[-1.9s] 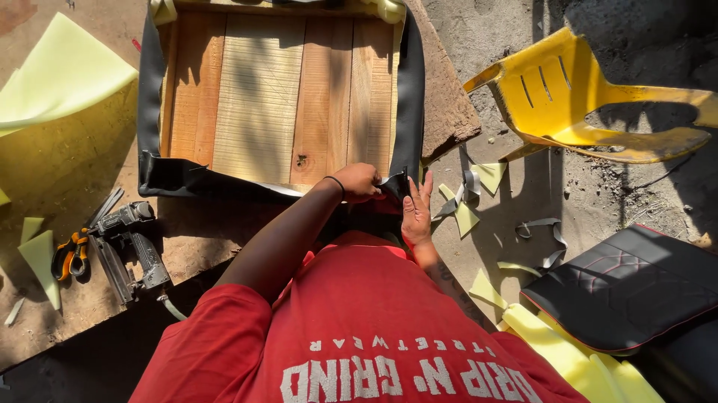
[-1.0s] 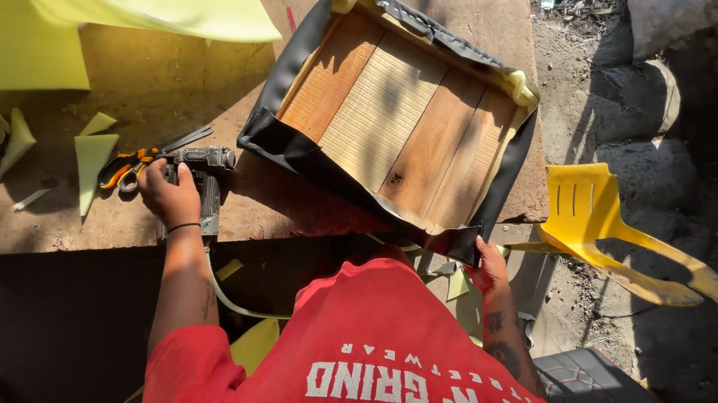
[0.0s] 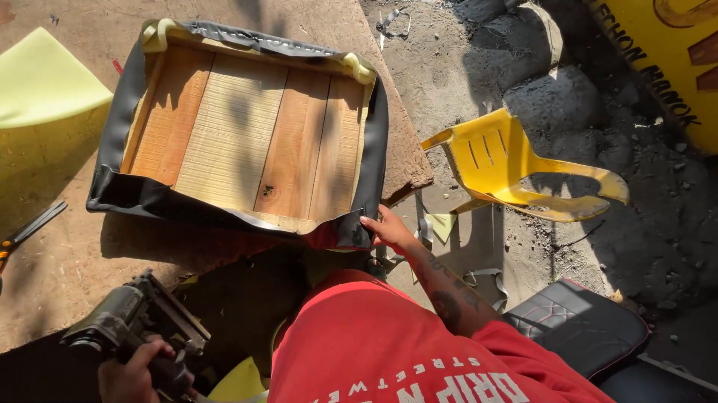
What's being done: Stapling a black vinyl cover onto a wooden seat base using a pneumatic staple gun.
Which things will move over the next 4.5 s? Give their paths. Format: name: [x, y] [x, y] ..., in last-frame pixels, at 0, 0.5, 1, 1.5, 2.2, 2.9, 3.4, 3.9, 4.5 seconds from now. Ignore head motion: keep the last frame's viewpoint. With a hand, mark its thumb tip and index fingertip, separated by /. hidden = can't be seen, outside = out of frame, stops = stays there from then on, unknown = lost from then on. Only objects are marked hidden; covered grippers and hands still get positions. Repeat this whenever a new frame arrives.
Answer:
wooden seat base with black vinyl cover: [245, 137] [260, 152] [276, 149] stops
pneumatic staple gun: [140, 325] [350, 272] [351, 252] [369, 239] [299, 291] [306, 266] [327, 257] [340, 263] [350, 253]
left hand: [161, 331]/[164, 345] [356, 290]/[353, 302] [364, 270]/[357, 285] [375, 255]/[371, 272] [312, 309]/[309, 322] [317, 281]/[314, 297] [342, 276]/[343, 290] [354, 278]/[356, 295] [365, 275]/[364, 291]
right hand: [361, 218]/[363, 213] [358, 220]/[363, 211] [357, 221]/[361, 214] [359, 215]/[363, 216] [332, 240]/[332, 203] [315, 215]/[336, 217] [312, 220]/[327, 220] stops

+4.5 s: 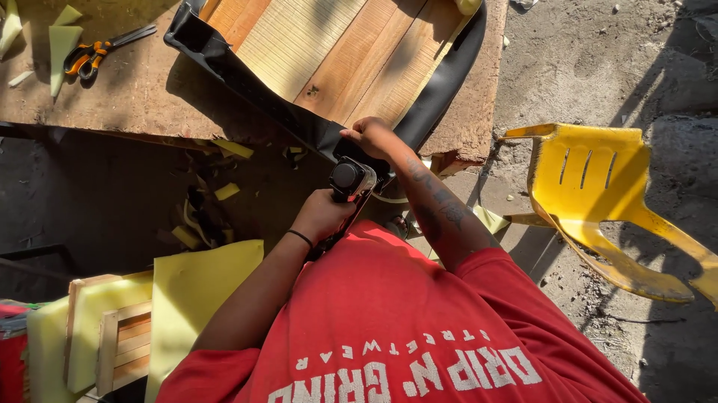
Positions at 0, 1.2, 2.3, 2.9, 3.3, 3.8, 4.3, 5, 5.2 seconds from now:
wooden seat base with black vinyl cover: [334, 47] [326, 44] [325, 51] [324, 42] [389, 53] [350, 32] [364, 72] [373, 89] [380, 91]
pneumatic staple gun: [351, 182] [279, 139] [287, 164] [245, 181] [129, 109] [147, 72] [156, 68] [207, 27] [226, 29]
left hand: [353, 209]/[344, 222] [283, 159]/[274, 172] [293, 190]/[287, 202] [248, 205]/[243, 215] [137, 132]/[134, 128] [150, 97]/[143, 73] [145, 93]/[150, 70] [188, 37]/[188, 34] [206, 37]/[208, 29]
right hand: [342, 135]/[357, 145] [318, 124]/[337, 137] [316, 121]/[333, 131] [318, 139]/[336, 147] [457, 127]/[463, 138] [253, 73]/[274, 46] [252, 111]/[284, 101] [276, 72]/[278, 100] [275, 76]/[276, 100]

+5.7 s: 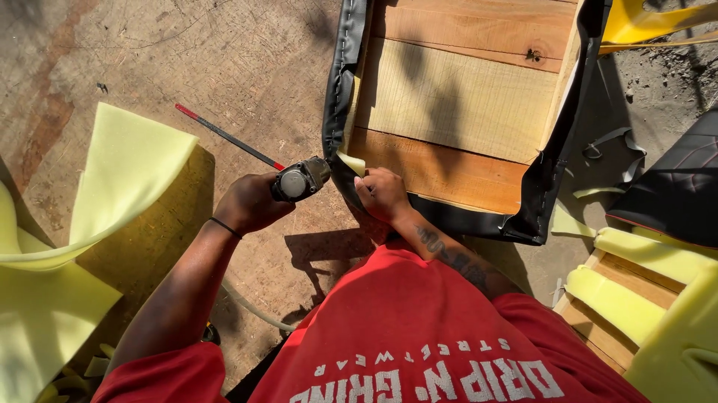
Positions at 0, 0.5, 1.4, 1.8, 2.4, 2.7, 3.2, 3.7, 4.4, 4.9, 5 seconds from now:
wooden seat base with black vinyl cover: [460, 98] [459, 100] [462, 104] [456, 102] [461, 104] [462, 102] [461, 106] [466, 68] [476, 53] [451, 79] [449, 84]
pneumatic staple gun: [300, 181] [303, 188] [318, 209] [319, 220] [324, 223] [332, 222] [331, 239] [260, 284] [256, 282] [266, 276] [271, 275]
left hand: [295, 205]/[283, 196] [298, 210]/[284, 202] [324, 227]/[307, 226] [325, 237]/[311, 238] [335, 242]/[321, 246] [345, 240]/[329, 244] [340, 258]/[329, 264] [279, 300]/[281, 297] [273, 297]/[273, 305] [285, 286]/[284, 293] [290, 286]/[287, 294]
right hand: [354, 179]/[367, 197] [354, 174]/[371, 193] [353, 180]/[371, 188] [363, 184]/[381, 192] [366, 180]/[381, 191] [364, 180]/[384, 190] [367, 192]/[384, 194] [448, 13]/[495, 56] outside/[493, 39] [378, 132]/[392, 143] [366, 145]/[382, 152]

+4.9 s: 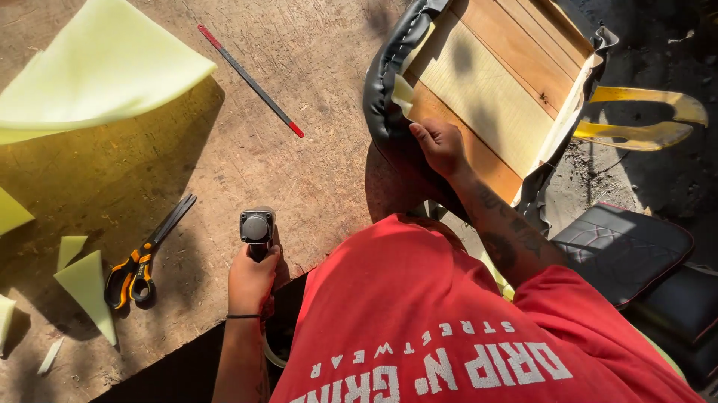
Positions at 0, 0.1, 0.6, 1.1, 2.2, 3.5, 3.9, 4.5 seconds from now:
wooden seat base with black vinyl cover: [488, 98] [483, 102] [495, 103] [494, 107] [472, 82] stops
pneumatic staple gun: [257, 232] [262, 232] [359, 159] [352, 158] [349, 387] hidden outside outside
left hand: [277, 247]/[270, 256] [283, 249]/[271, 258] [365, 186]/[340, 190] [362, 179]/[344, 187] outside/[385, 402] unknown
right hand: [414, 123]/[418, 138] [397, 131]/[404, 145] [395, 133]/[399, 145] [391, 134]/[393, 146] [436, 341]/[383, 359] outside outside outside

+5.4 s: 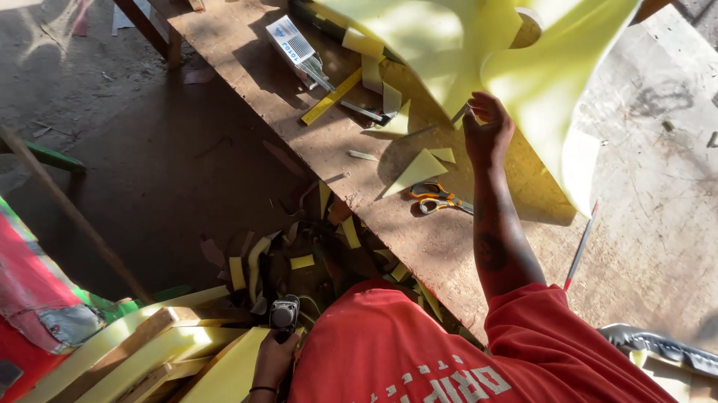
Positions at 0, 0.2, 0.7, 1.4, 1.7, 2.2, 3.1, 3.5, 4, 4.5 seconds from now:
wooden seat base with black vinyl cover: [668, 375] [668, 375] [668, 375] [668, 375] [668, 375] [668, 375] [668, 375] outside outside outside
pneumatic staple gun: [284, 317] [300, 324] [462, 322] [661, 363] [652, 317] [684, 308] [666, 339] [614, 320] [631, 363] [631, 366]
strip of metal staples: [461, 113] [484, 157] [613, 378] hidden hidden hidden hidden hidden hidden hidden
left hand: [299, 333]/[294, 338] [306, 341]/[298, 360] [435, 348]/[467, 335] [627, 369]/[672, 382] [609, 316]/[668, 328] [643, 301]/[693, 329] [634, 334]/[660, 363] [600, 334]/[587, 339] [618, 374]/[605, 369] [627, 377]/[610, 367]
right hand: [471, 113]/[472, 95] [500, 152]/[507, 141] [650, 390]/[666, 373] outside outside outside outside [620, 383]/[625, 392] [615, 369]/[593, 375] [610, 365]/[589, 371]

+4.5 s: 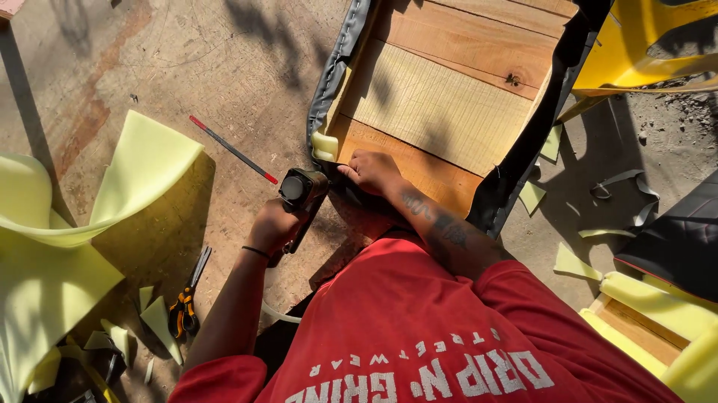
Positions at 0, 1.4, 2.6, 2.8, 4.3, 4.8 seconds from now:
wooden seat base with black vinyl cover: [449, 101] [445, 108] [448, 110] [447, 112] [430, 128] [456, 122]
pneumatic staple gun: [301, 196] [334, 224] [360, 232] [366, 227] [399, 283] [421, 256]
left hand: [308, 207]/[300, 221] [343, 237]/[342, 251] [369, 247]/[365, 260] [376, 244]/[372, 260] [401, 307]/[395, 317] [428, 270]/[424, 289]
right hand: [338, 168]/[356, 175] [335, 163]/[353, 169] [382, 185]/[392, 188] [378, 184]/[388, 185] [435, 219]/[448, 216] [440, 218]/[451, 214]

